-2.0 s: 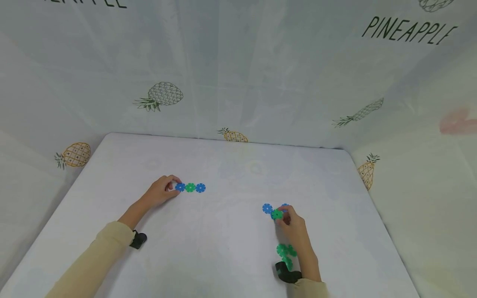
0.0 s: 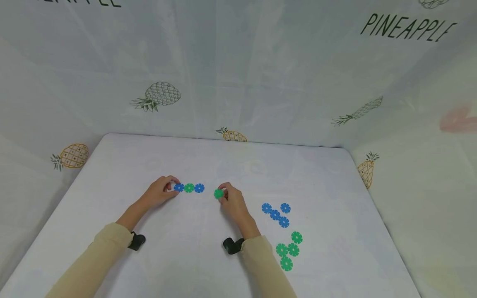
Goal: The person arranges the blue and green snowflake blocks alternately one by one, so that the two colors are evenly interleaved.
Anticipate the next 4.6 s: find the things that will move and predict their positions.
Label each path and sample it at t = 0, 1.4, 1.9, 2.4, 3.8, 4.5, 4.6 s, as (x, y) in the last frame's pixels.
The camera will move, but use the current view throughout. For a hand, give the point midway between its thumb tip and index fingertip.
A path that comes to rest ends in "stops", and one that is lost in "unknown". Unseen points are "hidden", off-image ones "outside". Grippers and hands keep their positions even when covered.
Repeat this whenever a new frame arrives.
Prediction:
green snowflake block: (219, 194) (210, 188) stops
right hand: (219, 195) (210, 190) (210, 191) (210, 190) (220, 195) (270, 210) (275, 212)

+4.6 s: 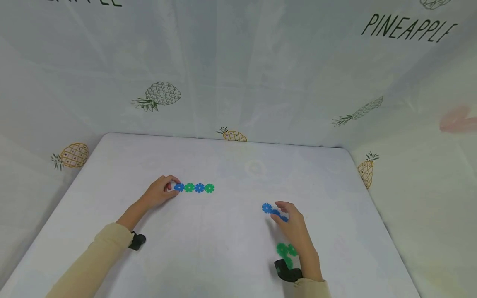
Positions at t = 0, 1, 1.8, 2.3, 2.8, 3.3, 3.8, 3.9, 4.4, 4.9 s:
blue snowflake block: (285, 219) (285, 219) (284, 222) (285, 221) (284, 215) (273, 206) (261, 197) (258, 196) (246, 195) (237, 192)
right hand: (275, 212) (288, 226) (288, 226) (289, 225) (287, 220) (276, 210) (262, 201) (260, 200) (247, 198) (237, 195)

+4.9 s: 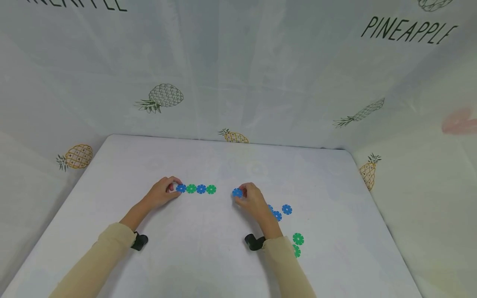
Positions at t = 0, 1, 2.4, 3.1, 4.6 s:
blue snowflake block: (238, 193) (224, 191) stops
right hand: (238, 196) (224, 193) (221, 192) (221, 192) (252, 200)

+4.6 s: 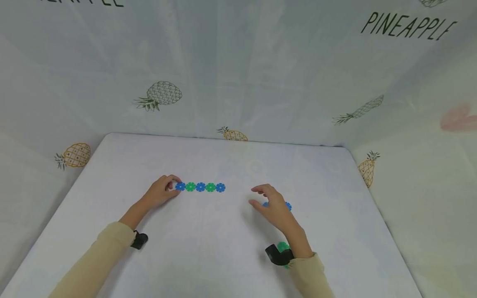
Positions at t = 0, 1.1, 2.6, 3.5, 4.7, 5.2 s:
green snowflake block: (287, 266) (287, 266) (288, 261) (289, 260) (273, 218) (257, 203)
right hand: (252, 198) (302, 247) (291, 267) (292, 267) (276, 223) (259, 208)

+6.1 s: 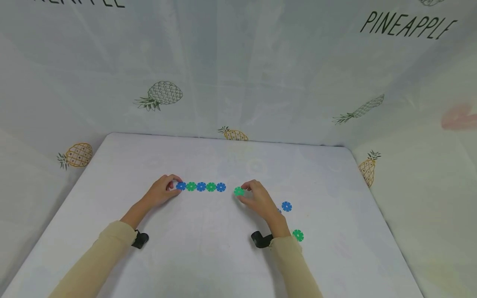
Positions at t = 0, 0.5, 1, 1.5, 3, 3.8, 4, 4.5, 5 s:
green snowflake block: (240, 192) (234, 190) (232, 187) stops
right hand: (241, 195) (235, 193) (233, 189) (232, 190) (231, 189) (235, 192) (241, 194) (263, 202) (281, 210)

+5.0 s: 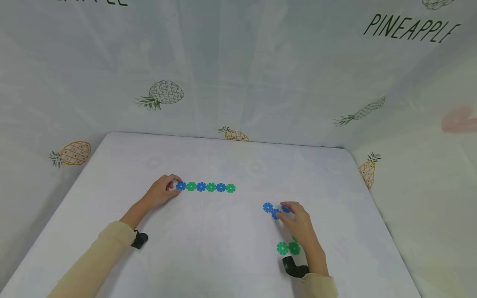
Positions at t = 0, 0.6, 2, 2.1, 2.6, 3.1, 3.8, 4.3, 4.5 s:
left hand: (178, 188) (178, 188) (199, 181) (203, 181) (221, 186) (228, 189) stops
right hand: (281, 211) (291, 211) stops

